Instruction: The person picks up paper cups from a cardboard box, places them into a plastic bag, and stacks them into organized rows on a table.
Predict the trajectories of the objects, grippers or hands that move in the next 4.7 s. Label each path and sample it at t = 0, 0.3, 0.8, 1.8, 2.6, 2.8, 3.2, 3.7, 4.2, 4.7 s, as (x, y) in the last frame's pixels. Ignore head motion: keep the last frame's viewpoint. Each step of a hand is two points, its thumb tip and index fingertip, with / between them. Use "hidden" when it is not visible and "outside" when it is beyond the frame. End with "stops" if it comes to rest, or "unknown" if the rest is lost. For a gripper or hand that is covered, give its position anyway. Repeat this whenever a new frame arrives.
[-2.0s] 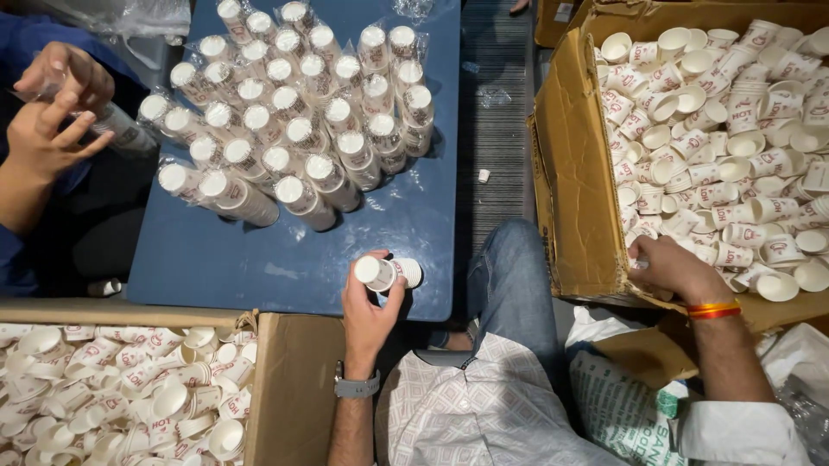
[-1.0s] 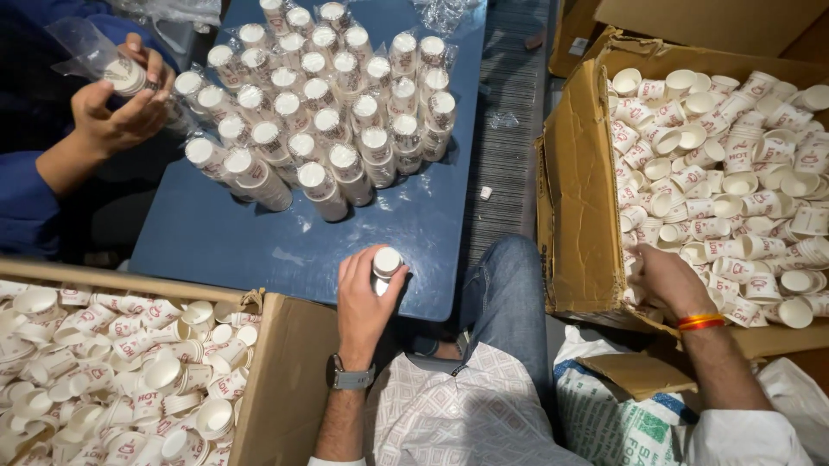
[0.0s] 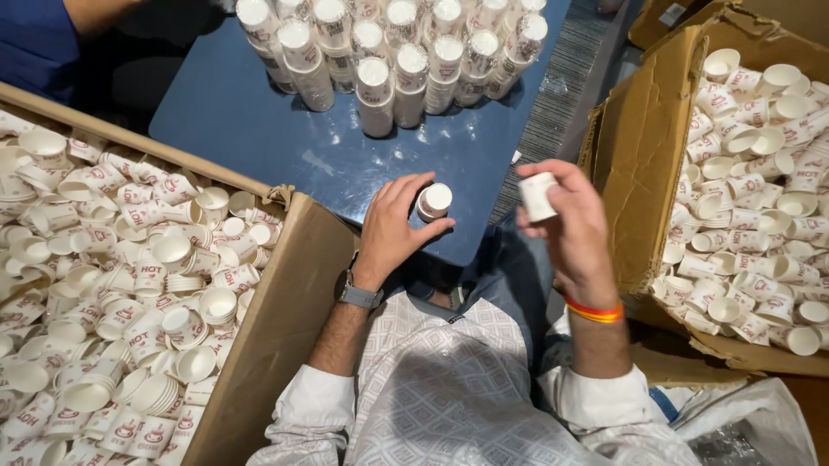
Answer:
white printed paper cup: (539, 197) (467, 178) (437, 205) hidden hidden hidden hidden hidden hidden hidden
white printed paper cup: hidden hidden hidden (687, 197) (439, 200) hidden hidden hidden hidden hidden
white printed paper cup: hidden hidden hidden hidden hidden hidden (670, 202) (527, 209) (439, 202) hidden
right hand: (553, 186)/(535, 169) (477, 174)/(484, 167) (483, 233)/(505, 185) (696, 197)/(676, 192) (519, 224)/(533, 191) (693, 190)/(718, 178) (656, 209)/(674, 193) (516, 226)/(536, 192) (459, 248)/(480, 170) (648, 236)/(661, 221)

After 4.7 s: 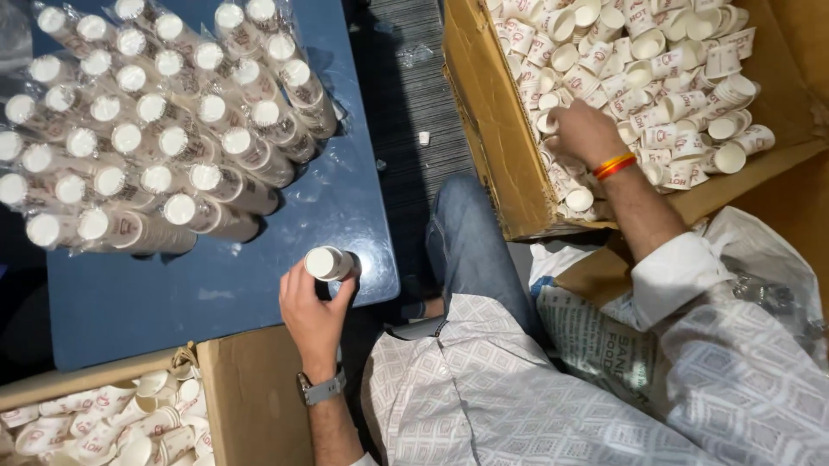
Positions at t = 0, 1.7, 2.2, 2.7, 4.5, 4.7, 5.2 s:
tall stack of paper cups: (330, 265) (329, 261) (330, 261) (332, 263) (300, 271) stops
left hand: (351, 273)/(321, 258) (352, 270)/(321, 255) (351, 270)/(321, 255) (354, 273)/(322, 255) (488, 227)/(457, 191) (474, 221)/(454, 184) (467, 222)/(497, 176)

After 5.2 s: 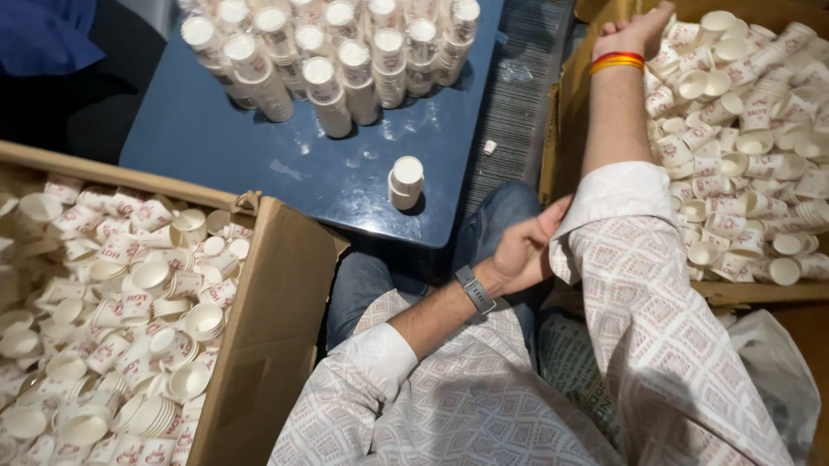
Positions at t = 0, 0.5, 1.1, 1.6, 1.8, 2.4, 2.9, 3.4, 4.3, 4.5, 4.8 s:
tall stack of paper cups: (405, 183) (405, 183) (405, 183) (405, 183) (405, 183) (405, 183) (405, 183) (405, 183) (399, 205) (398, 204) (392, 210)
white printed paper cup: hidden (702, 78) (582, 192) (457, 230) (463, 187) (427, 174) (419, 190) hidden hidden hidden hidden
white printed paper cup: hidden hidden (564, 191) (368, 241) (344, 211) (365, 206) (398, 216) (412, 191) hidden hidden hidden
white printed paper cup: hidden hidden hidden hidden hidden hidden hidden (489, 188) (402, 199) hidden hidden
left hand: (552, 228)/(592, 205) (512, 331)/(516, 311) (472, 299)/(469, 244) (390, 257)/(359, 219) (369, 225)/(342, 189) (385, 212)/(368, 185) (419, 235)/(398, 191) (439, 201)/(417, 174) (297, 272)/(277, 246) (147, 382)/(97, 368) (134, 463)/(113, 448)
right hand: outside/(647, 10) (687, 72)/(710, 71) (585, 221)/(600, 175) (456, 253)/(460, 198) (466, 193)/(449, 155) (419, 189)/(433, 176) (425, 260)/(453, 187) (492, 206)/(503, 140) (383, 226)/(412, 176) (377, 228)/(396, 177) (373, 235)/(392, 187)

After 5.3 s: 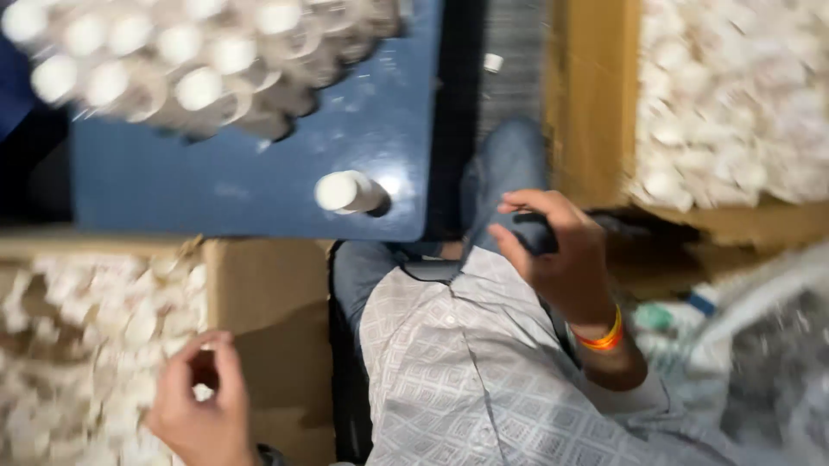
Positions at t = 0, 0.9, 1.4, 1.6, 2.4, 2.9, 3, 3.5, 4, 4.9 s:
tall stack of paper cups: (350, 193) (350, 193) (350, 193) (350, 193) (350, 193) (350, 193) (350, 193) (350, 193) (374, 196) (369, 242)
clear plastic sleeve bag: hidden outside (418, 352) (417, 370) (391, 350) (378, 325) (425, 329) (399, 216) (372, 184) (361, 237)
left hand: (224, 338)/(215, 333) (497, 306)/(490, 290) (373, 290)/(405, 256) (366, 297)/(405, 276) (335, 298)/(358, 295) (384, 288)/(385, 267) (365, 286)/(382, 277) (309, 192)/(315, 185) (349, 209)/(345, 207) (377, 228)/(380, 212)
right hand: (493, 228)/(511, 196) outside (483, 340)/(478, 320) (446, 308)/(443, 293) (529, 258)/(502, 250) (437, 263)/(429, 255) (435, 268)/(429, 260) (385, 156)/(383, 150) (391, 194)/(390, 180) (406, 250)/(414, 219)

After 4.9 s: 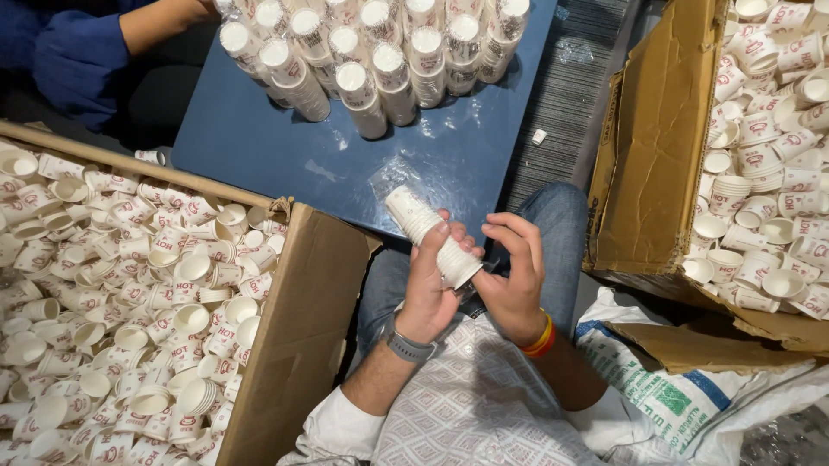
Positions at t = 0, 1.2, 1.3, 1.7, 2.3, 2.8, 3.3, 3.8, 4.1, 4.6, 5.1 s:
tall stack of paper cups: (431, 237) (462, 246) (447, 251) (443, 242) (444, 252) (486, 250) (509, 206) (567, 59) outside outside outside
clear plastic sleeve bag: (425, 230) (446, 253) (427, 261) (406, 264) (413, 266) (481, 250) (500, 204) (563, 57) outside outside outside
left hand: (445, 226)/(448, 215) (413, 265)/(426, 247) (399, 257)/(411, 241) (390, 280)/(388, 263) (406, 270)/(403, 253) (461, 274)/(439, 270) (425, 236)/(421, 224) (415, 180)/(414, 177) (415, 183)/(414, 180) (415, 184)/(415, 180) (408, 181)/(410, 180)
right hand: (463, 254)/(487, 226) (461, 258)/(498, 200) (450, 265)/(486, 209) (467, 240)/(500, 196) (472, 234)/(485, 193) (501, 243)/(525, 200) (495, 219)/(578, 171) (544, 81)/(592, 42) outside outside outside

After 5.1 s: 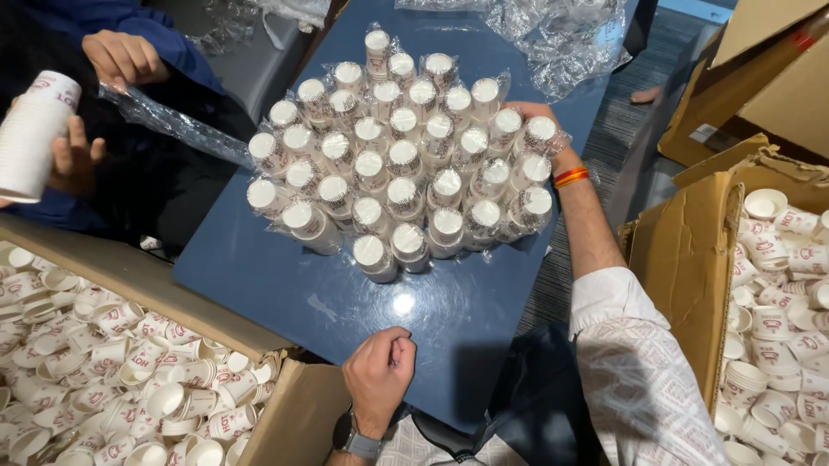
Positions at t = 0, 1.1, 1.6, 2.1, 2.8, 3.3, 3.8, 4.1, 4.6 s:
short stack of paper cups: hidden hidden hidden (757, 436) (399, 450) (407, 444) (393, 439) (383, 433) (397, 438)
white printed paper cup: hidden hidden hidden hidden hidden (455, 429) (487, 410) (443, 396) (431, 405)
left hand: (400, 334)/(403, 335) (429, 330)/(396, 292) (420, 334)/(403, 308) (419, 360)/(411, 343) (405, 464)/(411, 418) (413, 454)/(419, 413) (390, 438)/(401, 406) (393, 446)/(393, 413) (404, 449)/(405, 418)
right hand: (506, 116)/(496, 106) outside (721, 362)/(778, 326) (727, 429)/(804, 439) outside/(420, 461) (464, 445)/(465, 438) (479, 425)/(507, 396) (435, 408)/(441, 388) outside/(436, 425)

